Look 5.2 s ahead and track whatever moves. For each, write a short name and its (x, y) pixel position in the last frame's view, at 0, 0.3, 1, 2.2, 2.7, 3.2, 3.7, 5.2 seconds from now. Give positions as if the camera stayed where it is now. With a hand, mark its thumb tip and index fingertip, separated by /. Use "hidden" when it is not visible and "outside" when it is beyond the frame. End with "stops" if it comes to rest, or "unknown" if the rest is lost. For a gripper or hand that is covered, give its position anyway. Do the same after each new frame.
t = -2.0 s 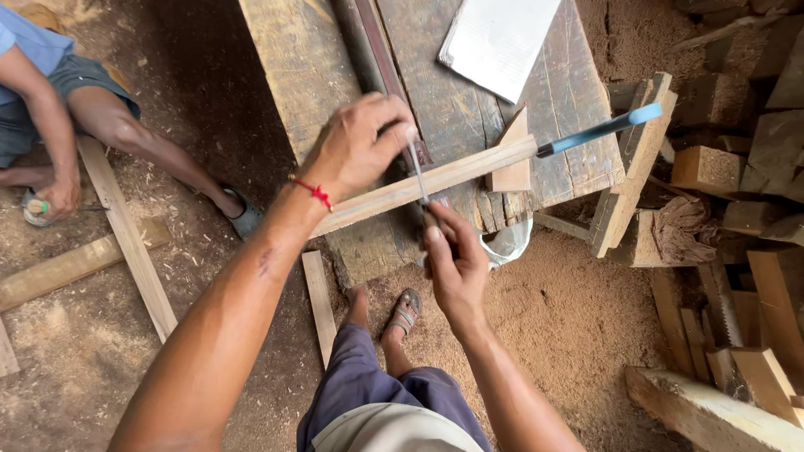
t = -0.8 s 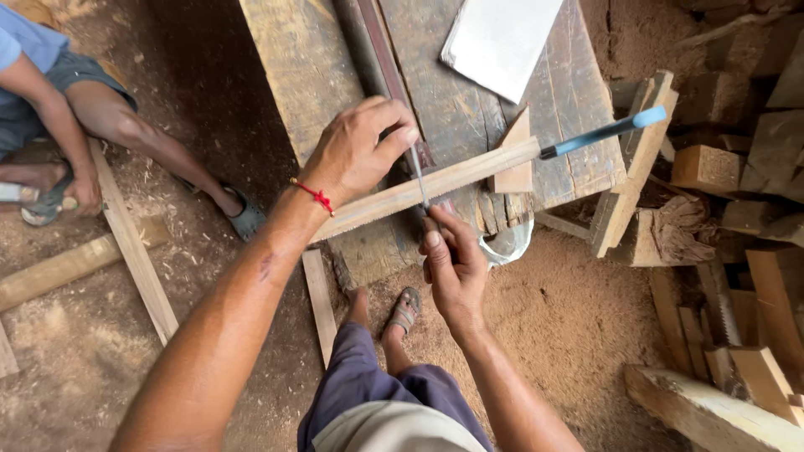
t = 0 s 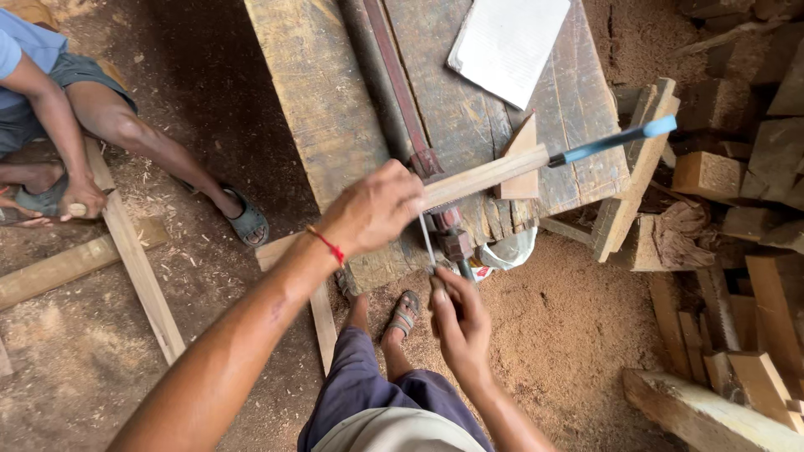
metal file with wooden handle: (431, 255) (430, 218) (427, 212) (426, 210) (427, 219) (414, 221) (427, 237) (420, 216)
left hand: (417, 186)/(408, 192) (413, 165)/(408, 169) (412, 157)/(406, 163) (411, 154)/(403, 158) (411, 158)/(406, 161) (403, 160)/(399, 161) (411, 188)/(407, 191) (402, 161)/(397, 163)
right hand: (434, 285)/(437, 261) (435, 260)/(437, 234) (433, 253)/(436, 228) (434, 256)/(438, 231) (433, 258)/(435, 232) (427, 269)/(428, 244) (429, 269)/(430, 246) (427, 258)/(429, 232)

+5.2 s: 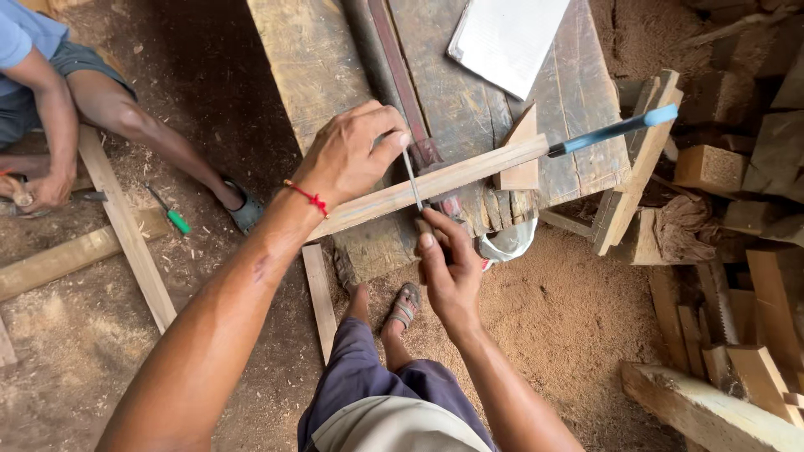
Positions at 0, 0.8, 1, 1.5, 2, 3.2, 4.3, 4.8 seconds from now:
metal file with wooden handle: (417, 197) (419, 235) (410, 210) (414, 217) (418, 240) (419, 244) (420, 223) (400, 219)
left hand: (399, 139)/(394, 142) (401, 168)/(396, 172) (395, 144)/(393, 141) (396, 173)/(396, 176) (400, 169)/(397, 173) (402, 178)/(401, 180) (405, 161)/(401, 160) (389, 146)/(385, 144)
right hand: (424, 240)/(427, 214) (424, 261)/(425, 235) (422, 243)/(426, 218) (419, 255)/(421, 231) (421, 267)/(423, 241) (426, 268)/(428, 245) (424, 258)/(428, 234) (418, 256)/(421, 233)

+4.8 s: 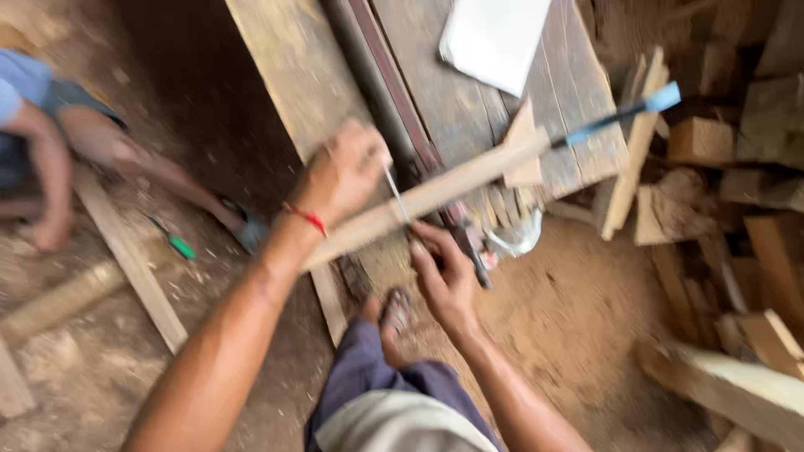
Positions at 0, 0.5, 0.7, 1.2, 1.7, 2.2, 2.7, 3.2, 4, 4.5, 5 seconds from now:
metal file with wooden handle: (402, 210) (431, 208) (467, 207) (521, 242) (559, 212) (565, 140) (563, 141) (555, 146) stops
bar clamp's metal screw handle: (482, 276) (482, 276) (482, 276) (482, 276) (482, 276) (482, 276) (482, 276) (489, 249) (490, 251) (496, 256) (472, 267)
left hand: (385, 140)/(380, 138) (409, 153)/(401, 150) (403, 189)/(393, 165) (380, 216)/(376, 174) (375, 210)/(370, 170) (375, 217)/(367, 181) (385, 223)/(376, 188) (383, 218)/(380, 178) (409, 213)/(399, 166) (409, 205)/(403, 165) (401, 216)/(375, 187)
right hand: (422, 245)/(423, 222) (443, 248)/(443, 223) (471, 248)/(474, 222) (506, 273)/(524, 249) (541, 233)/(559, 208) (548, 166)/(564, 144) (547, 175)/(567, 153) (489, 253)/(487, 241) (496, 262)/(501, 254) (488, 269)/(496, 262) (437, 290)/(449, 293)

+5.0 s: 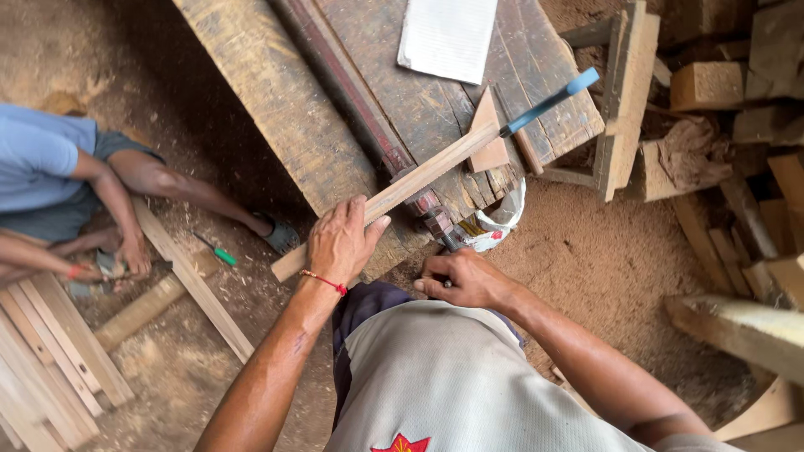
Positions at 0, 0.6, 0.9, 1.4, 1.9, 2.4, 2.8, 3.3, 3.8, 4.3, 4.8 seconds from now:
metal file with wooden handle: (520, 136) (520, 136) (520, 136) (520, 136) (520, 136) (520, 136) (520, 136) (520, 136) (520, 136) (520, 136) (505, 129)
blue-handled saw sandwiched between wooden strips: (430, 172) (430, 172) (430, 172) (430, 172) (430, 172) (430, 172) (430, 172) (430, 172) (439, 158) stops
pointed wooden wedge: (486, 142) (486, 142) (486, 142) (486, 142) (486, 142) (486, 142) (486, 142) (486, 142) (472, 143) (461, 159) (462, 171)
bar clamp's metal screw handle: (452, 261) (445, 253) (449, 257) (443, 265) (454, 260) (459, 252) (456, 246) (469, 242) (484, 235) stops
left hand: (382, 222)/(358, 199) (380, 224)/(358, 207) (383, 226)/(362, 207) (387, 220)/(368, 205) (379, 216)/(362, 198) (384, 206)/(365, 186) (372, 209)/(358, 190) (377, 210)/(357, 191) stops
right hand: (419, 286)/(435, 287) (413, 278)/(414, 284) (407, 282)/(421, 270) (452, 252)/(462, 232) (460, 254)/(450, 241) (454, 256)/(457, 242) (459, 251)/(453, 253) (455, 211)/(478, 193) (465, 176)/(491, 136) (447, 188)/(487, 144) (505, 164)/(516, 147)

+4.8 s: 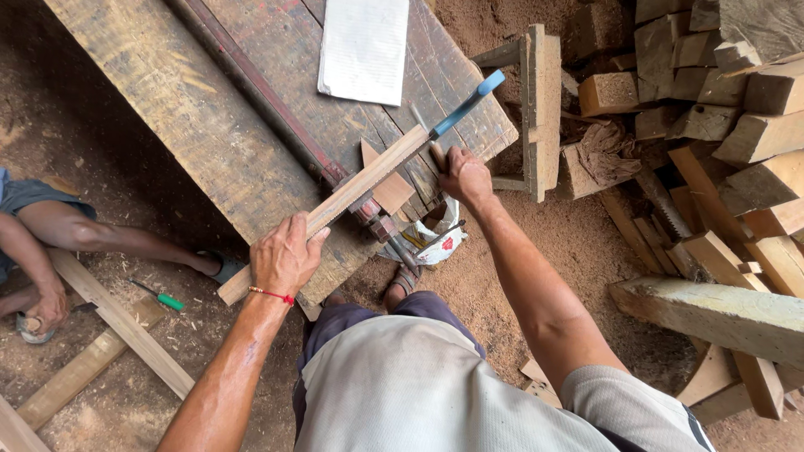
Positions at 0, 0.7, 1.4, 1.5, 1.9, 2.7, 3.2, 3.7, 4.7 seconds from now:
metal file with wooden handle: (433, 144) (366, 228) (369, 231) (370, 231) (369, 232) (431, 253) (421, 294) (365, 317) (406, 312)
blue-handled saw sandwiched between wooden strips: (371, 177) (375, 177) (388, 160) (391, 157) (396, 157) (396, 153) (400, 156) (407, 154) (400, 164)
bar clamp's metal screw handle: (431, 246) hidden hidden hidden hidden (407, 275) (382, 296) (395, 283) (415, 279)
left hand: (321, 233)/(301, 219) (325, 230)/(306, 215) (342, 210)/(323, 206) (340, 210)/(321, 196) (354, 209)/(328, 164) (351, 208)/(330, 173) (351, 212)/(334, 181) (364, 207)/(347, 178) (356, 219)/(345, 182)
right hand: (446, 176)/(454, 159) (381, 238)/(378, 199) (371, 240)/(373, 207) (371, 240)/(374, 204) (370, 242)/(374, 208) (406, 270)/(400, 251) (388, 312)/(386, 298) (369, 319)/(368, 304) (407, 294)/(410, 295)

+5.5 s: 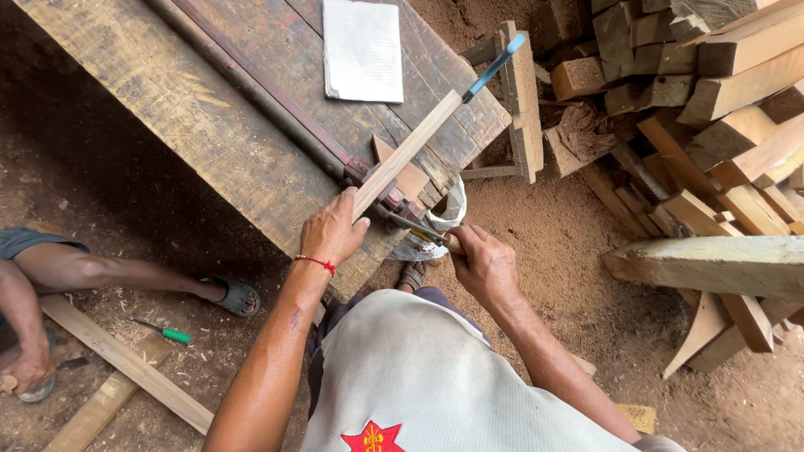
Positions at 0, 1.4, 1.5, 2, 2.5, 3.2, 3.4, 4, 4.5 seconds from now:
metal file with wooden handle: (437, 237) (428, 247) (440, 233) (472, 243) (500, 197) (415, 192) (403, 207) (416, 178) (447, 174)
blue-handled saw sandwiched between wooden strips: (406, 152) (407, 169) (405, 169) (404, 171) (413, 170) (393, 153) (397, 155) (387, 156) (389, 156)
pointed wooden wedge: (402, 172) (402, 172) (402, 172) (402, 172) (402, 172) (402, 172) (402, 172) (416, 146) (412, 144)
bar clamp's metal screw handle: (443, 242) (434, 254) (435, 252) (441, 260) (452, 251) (439, 228) stops
left hand: (363, 223)/(349, 188) (360, 239)/(355, 196) (359, 239)/(354, 195) (355, 246)/(350, 201) (353, 255)/(351, 205) (339, 238)/(322, 191) (335, 254)/(316, 214) (334, 262)/(310, 222) (326, 257)/(307, 225)
right hand: (453, 246)/(456, 239) (441, 241)/(451, 252) (455, 230)/(457, 232) (461, 233)/(464, 244) (478, 202)/(487, 208) (412, 206)/(425, 191) (402, 224)/(409, 194) (416, 185)/(426, 164) (450, 173)/(456, 172)

